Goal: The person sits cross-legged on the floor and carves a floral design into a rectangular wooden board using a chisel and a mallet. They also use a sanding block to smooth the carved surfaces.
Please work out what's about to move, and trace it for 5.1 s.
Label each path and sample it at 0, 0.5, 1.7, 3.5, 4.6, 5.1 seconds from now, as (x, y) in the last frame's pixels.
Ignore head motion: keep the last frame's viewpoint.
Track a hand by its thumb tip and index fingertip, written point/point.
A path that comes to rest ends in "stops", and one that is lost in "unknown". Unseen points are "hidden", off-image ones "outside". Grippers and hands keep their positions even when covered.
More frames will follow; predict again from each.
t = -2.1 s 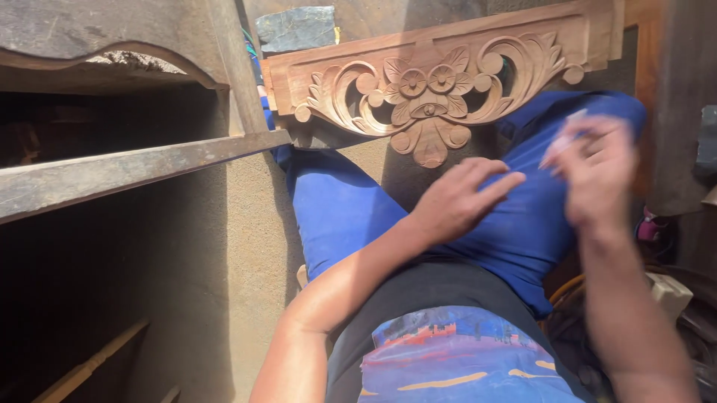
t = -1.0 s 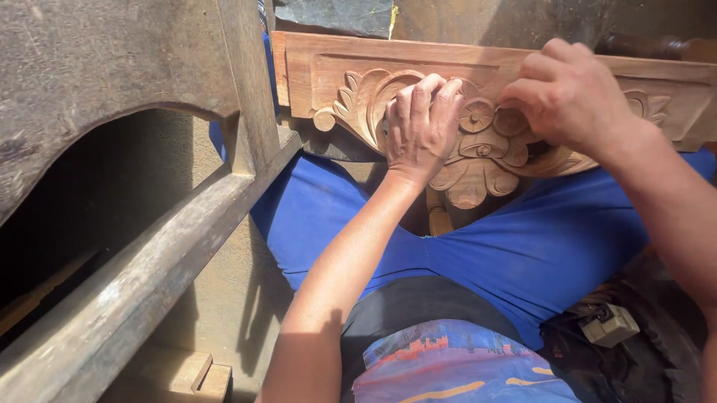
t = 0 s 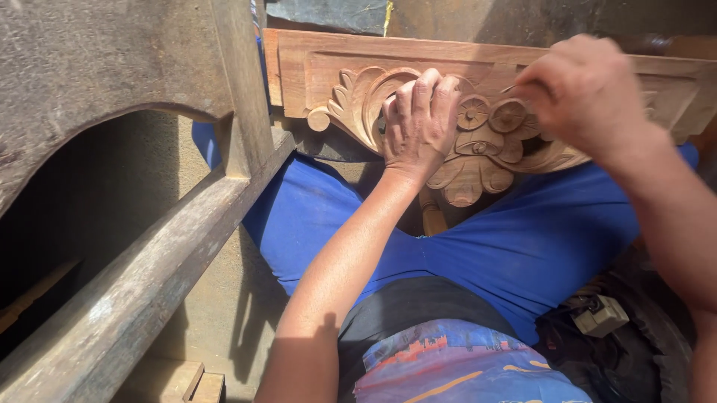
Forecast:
carved wooden panel: (490, 112) (491, 109) (493, 110) (502, 115) (484, 100) (483, 96)
small folded reddish sandpaper: (510, 88) (528, 88) (499, 136) (511, 146) stops
wide chisel with wooden handle: hidden hidden hidden (600, 312) (508, 196) (507, 196)
left hand: (454, 92)/(448, 81) (458, 94)/(450, 81) (433, 92)/(445, 81) (465, 149)/(471, 139) (437, 137)/(458, 116) (433, 136)/(457, 114)
right hand: (519, 78)/(534, 89) (530, 95)/(544, 95) (506, 137)/(510, 133) (642, 270)/(614, 266) (500, 255)/(526, 198) (495, 258)/(522, 200)

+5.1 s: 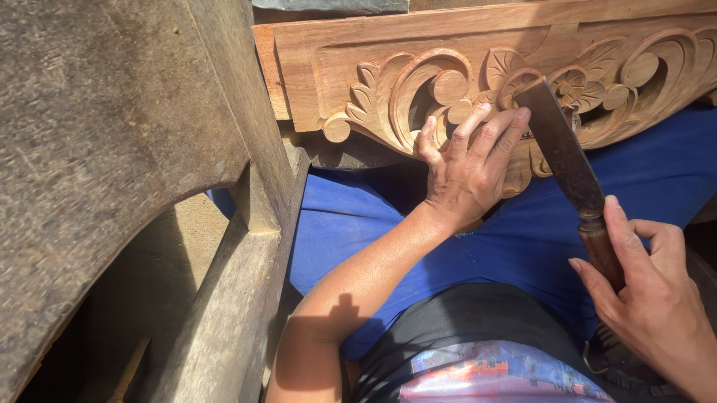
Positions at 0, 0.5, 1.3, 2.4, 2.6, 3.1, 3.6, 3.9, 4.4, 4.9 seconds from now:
carved wooden panel: (543, 78) (544, 80) (549, 89) (567, 98) stops
wide chisel with wooden handle: (585, 196) (583, 203) (707, 227) (708, 264) (706, 265) (712, 269) (711, 271) (711, 270) (709, 273) (706, 267)
left hand: (493, 141)/(525, 110) (495, 141)/(524, 110) (503, 155)/(515, 103) (577, 89)/(573, 93) (555, 134)/(569, 124) (562, 125)/(571, 107) (543, 119)/(555, 100) (534, 112)/(541, 95) (573, 131)/(570, 109) (536, 112)/(546, 85)
right hand: (577, 269)/(609, 201) (572, 274)/(604, 205) (663, 294)/outside (676, 316)/outside (670, 317)/outside (674, 321)/outside (670, 321)/outside (669, 319)/outside (670, 319)/outside (667, 314)/outside

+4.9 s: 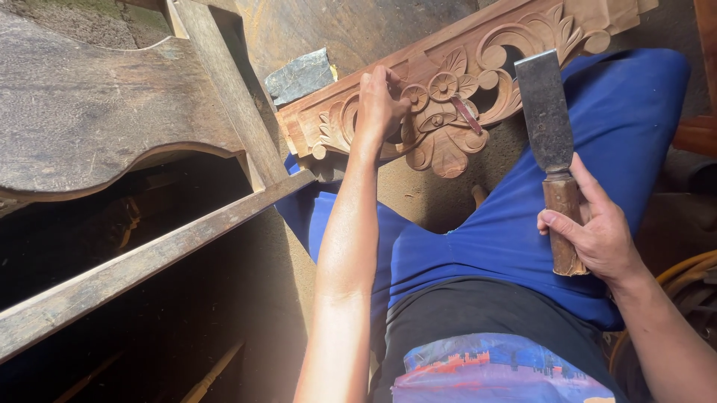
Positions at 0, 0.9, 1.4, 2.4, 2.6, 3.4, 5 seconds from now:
wide chisel with wooden handle: (556, 165) (547, 166) (543, 165) (444, 175) (440, 176) (435, 178) outside
left hand: (405, 103)/(397, 87) (428, 112)/(428, 91) (431, 105)/(428, 89) (421, 121)/(425, 105) (417, 119)/(423, 104) (421, 123)/(425, 109) (337, 69)/(321, 49)
right hand: (542, 215)/(568, 150) (534, 215)/(554, 172) (529, 211)/(551, 169) (432, 209)/(459, 179) (426, 207)/(454, 179) (419, 211)/(447, 180) outside

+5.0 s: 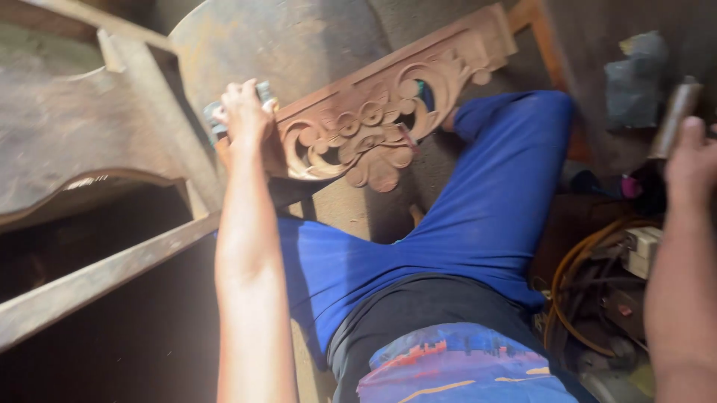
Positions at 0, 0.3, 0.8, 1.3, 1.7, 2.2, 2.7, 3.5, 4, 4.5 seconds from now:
carved wooden panel: (361, 118) (361, 118) (361, 118) (361, 118) (361, 118) (361, 118) (361, 118) (361, 118) (361, 118) (386, 65)
small folded reddish sandpaper: (408, 137) (408, 137) (410, 140) (618, 32) (613, 25) stops
wide chisel with wooden handle: (679, 106) (675, 91) stops
gray sandpaper sheet with yellow back: (239, 110) (231, 111) (203, 115) (322, 272) (369, 244) (378, 240) (387, 230) (388, 177) (373, 17) outside
left hand: (274, 101)/(257, 84) (271, 109)/(236, 75) (214, 99)/(205, 123) (291, 242)/(292, 236) (349, 221)/(348, 214) (394, 233)/(389, 237) (400, 261)/(388, 232) (366, 150)/(370, 156) outside outside
right hand: (692, 121)/(704, 129) (564, 125)/(571, 116) (387, 159)/(398, 145) (584, 61)/(626, 42) (377, 267)/(374, 237) (362, 273)/(371, 230) (383, 228)/(388, 205) (371, 144)/(377, 112) unknown

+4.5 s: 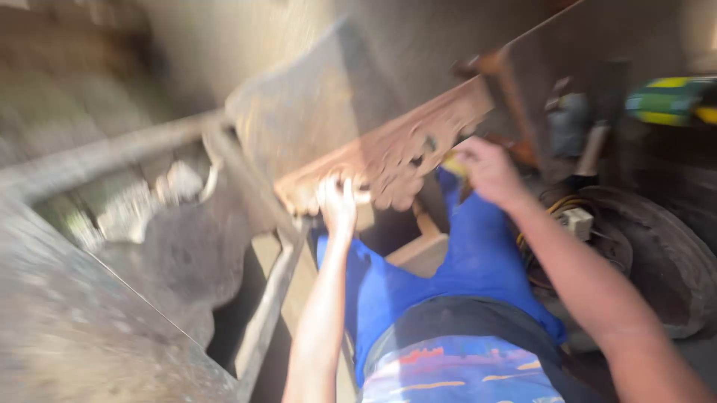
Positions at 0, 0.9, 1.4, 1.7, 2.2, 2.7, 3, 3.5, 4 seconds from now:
carved wooden panel: (390, 157) (392, 171) (389, 175) (391, 177) (387, 174) stops
gray sandpaper sheet with yellow back: (455, 166) (379, 170) (383, 170) (383, 169) (386, 176) (388, 182) stops
left hand: (347, 177)/(339, 174) (330, 169)/(328, 167) (329, 167)/(326, 173) (332, 167)/(330, 173) (328, 170)/(327, 175) stops
right hand: (456, 156)/(453, 151) (371, 175)/(382, 171) (379, 174)/(391, 170) (375, 173)/(388, 172) (376, 172)/(388, 174) (379, 174)/(393, 178) stops

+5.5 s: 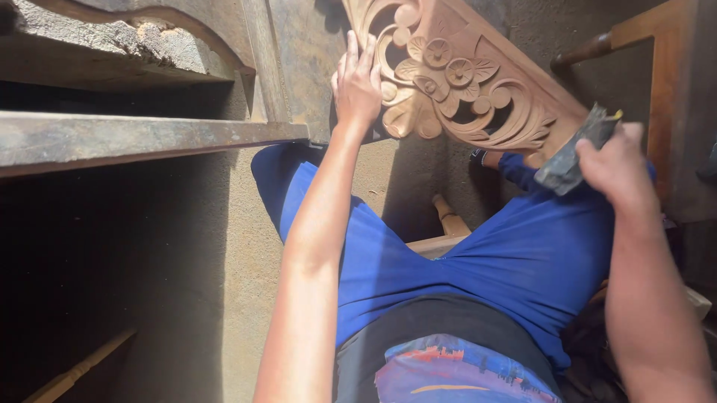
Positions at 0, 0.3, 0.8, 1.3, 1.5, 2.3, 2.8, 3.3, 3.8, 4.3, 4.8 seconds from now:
carved wooden panel: (448, 63) (432, 69) (434, 73) (434, 73) (434, 73) (431, 65) (430, 80) stops
gray sandpaper sheet with yellow back: (578, 151) (552, 219) (512, 267) (536, 253) (540, 252) (672, 252) (494, 225) (503, 228) (478, 158) (453, 107) (436, 68)
left hand: (377, 67)/(372, 39) (421, 138)/(411, 121) (492, 248)/(490, 249) (507, 230)/(482, 197) (513, 225)/(514, 220) (469, 155)/(456, 156) (478, 226)/(466, 193) (483, 210)/(470, 215) (456, 160)/(445, 164) (379, 30)/(368, 20) (380, 32)/(372, 32)
right hand: (585, 139)/(599, 138) (549, 211)/(548, 205) (570, 300)/(565, 257) (557, 236)/(557, 229) (556, 220)/(590, 202) (669, 204)/(665, 211) (481, 209)/(489, 198) (500, 210)/(486, 185) (461, 150)/(461, 148) (443, 83)/(452, 92) (421, 66)/(429, 65)

